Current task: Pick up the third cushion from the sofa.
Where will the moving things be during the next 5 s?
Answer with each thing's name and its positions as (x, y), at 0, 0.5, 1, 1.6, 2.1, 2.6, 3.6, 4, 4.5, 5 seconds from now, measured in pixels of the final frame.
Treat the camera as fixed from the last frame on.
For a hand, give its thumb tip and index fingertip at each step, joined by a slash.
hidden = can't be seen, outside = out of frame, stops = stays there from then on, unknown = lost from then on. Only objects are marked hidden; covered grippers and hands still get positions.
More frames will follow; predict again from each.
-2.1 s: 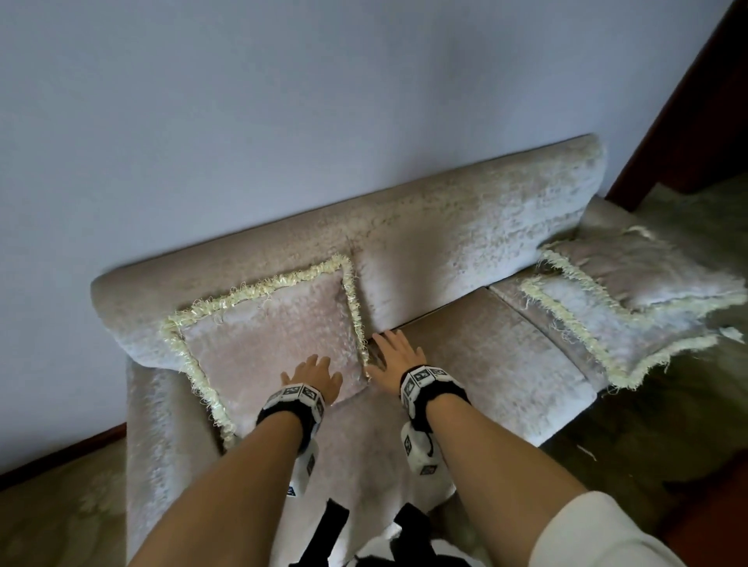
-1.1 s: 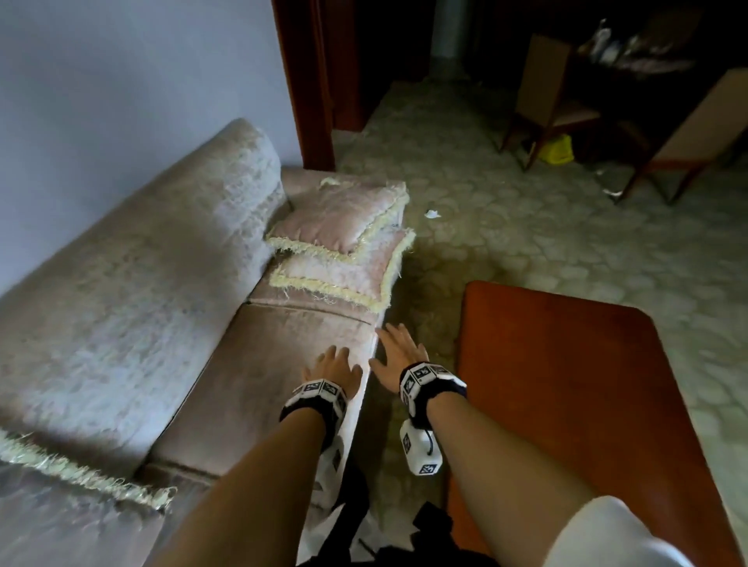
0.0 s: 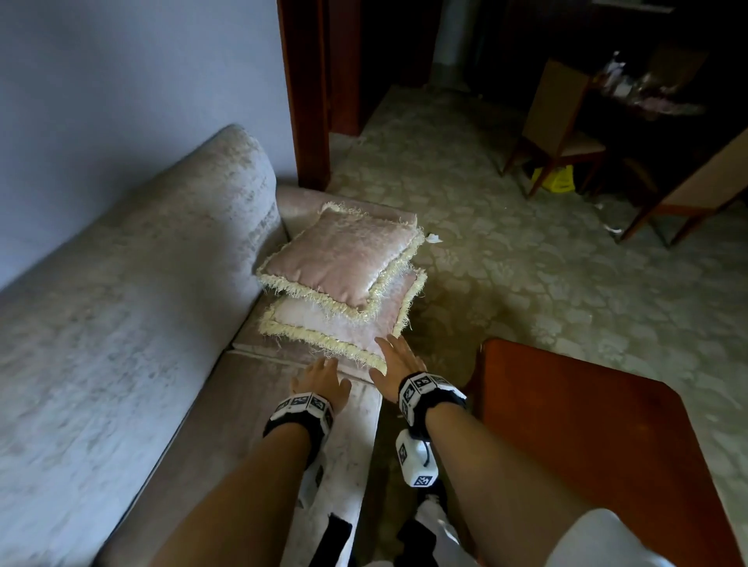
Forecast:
dusty pink velvet cushion with yellow fringe: (342, 257) (342, 257) (342, 257) (342, 257) (342, 257) (342, 257) (341, 250) (343, 241) (341, 186) (366, 218)
left hand: (346, 378)/(337, 358) (400, 296)/(385, 284) (451, 264)/(437, 250) (416, 214)/(401, 208) (394, 206)/(376, 201) (380, 238)/(360, 235) (385, 277)/(355, 259) (369, 264)/(355, 254) (323, 175)/(318, 169) (375, 191)/(338, 200)
right hand: (372, 367)/(377, 336) (416, 288)/(416, 265) (467, 254)/(462, 235) (425, 213)/(420, 198) (399, 204)/(392, 192) (390, 233)/(374, 228) (385, 265)/(360, 249) (375, 240)/(371, 243) (340, 149)/(335, 151) (361, 186)/(350, 187)

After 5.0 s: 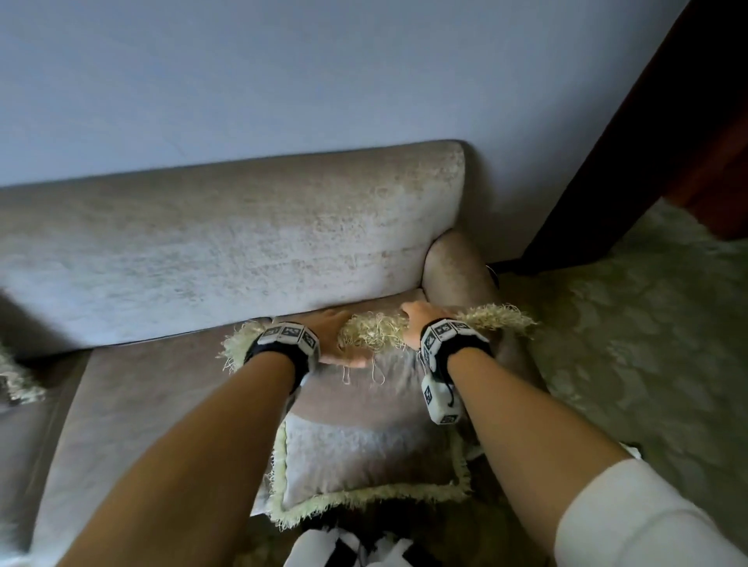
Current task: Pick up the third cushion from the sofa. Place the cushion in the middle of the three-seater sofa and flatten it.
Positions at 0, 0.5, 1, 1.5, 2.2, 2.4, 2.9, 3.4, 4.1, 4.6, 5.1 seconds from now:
dusty pink velvet cushion with yellow fringe: (372, 368) (379, 365) (250, 373) (125, 420) (88, 360) (102, 344) (133, 332) (156, 306) stops
left hand: (372, 361)/(353, 317) (363, 334)/(348, 339) (153, 369)/(142, 365) outside outside outside (18, 274)/(13, 290) (51, 293)/(59, 287) (64, 303)/(83, 268) (87, 327)/(99, 291) (63, 343)/(71, 318)
right hand: (408, 330)/(406, 316) (441, 318)/(434, 326) (227, 324)/(225, 335) (58, 367)/(62, 376) (48, 301)/(49, 311) (66, 291)/(54, 300) (86, 263)/(98, 266) (103, 284)/(118, 286) (99, 296)/(110, 270) (104, 309)/(107, 279) (139, 330)/(166, 302)

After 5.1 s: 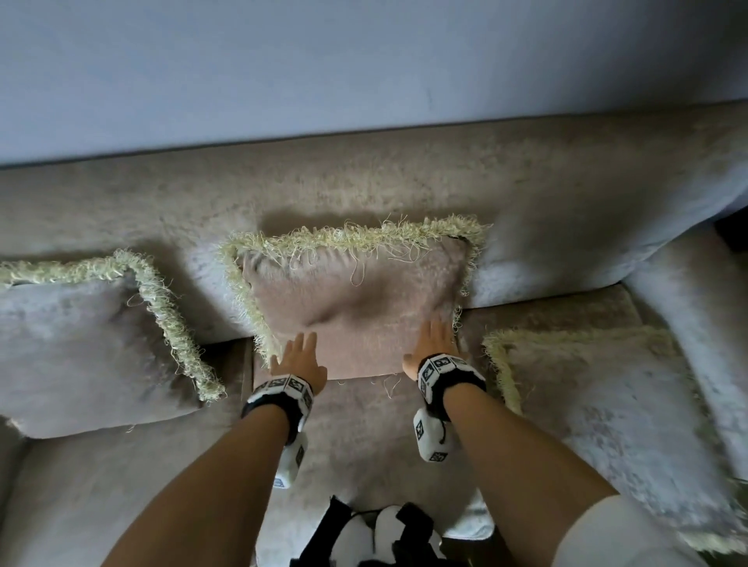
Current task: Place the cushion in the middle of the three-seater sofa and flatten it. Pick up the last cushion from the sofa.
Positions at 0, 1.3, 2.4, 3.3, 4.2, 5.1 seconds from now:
left hand: (317, 366)/(311, 330) (469, 510)/(473, 439) outside outside outside/(725, 444) (662, 523)/(641, 469)
right hand: (411, 356)/(428, 316) (559, 553)/(594, 499) outside outside outside (689, 521)/(662, 468)

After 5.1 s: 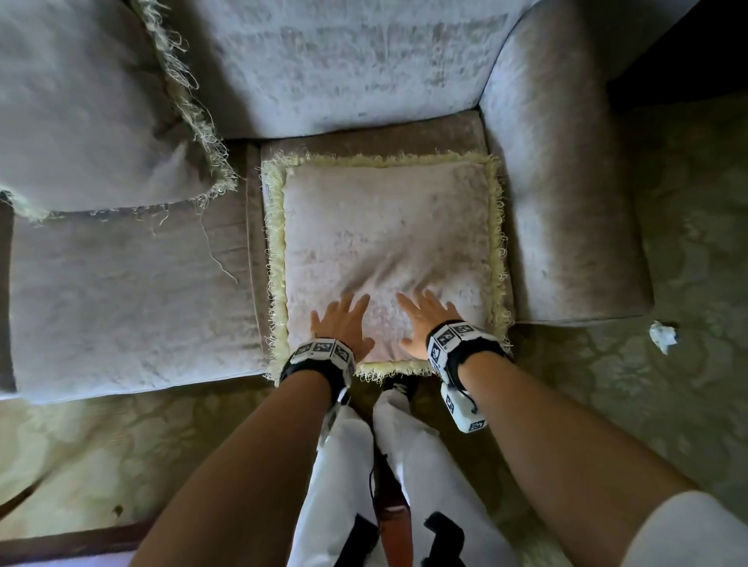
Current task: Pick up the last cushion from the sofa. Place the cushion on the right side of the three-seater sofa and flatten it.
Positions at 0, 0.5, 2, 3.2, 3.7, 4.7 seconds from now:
pale pink velvet cushion with yellow fringe: (386, 257) (383, 250) (352, 141) outside outside outside
left hand: (371, 340)/(370, 290) (387, 324)/(371, 283) (335, 48)/(318, 59) outside (324, 47)/outside (263, 90)/(252, 47)
right hand: (404, 339)/(398, 291) (395, 323)/(398, 280) (368, 50)/(388, 65) outside (321, 35)/outside (421, 91)/(429, 51)

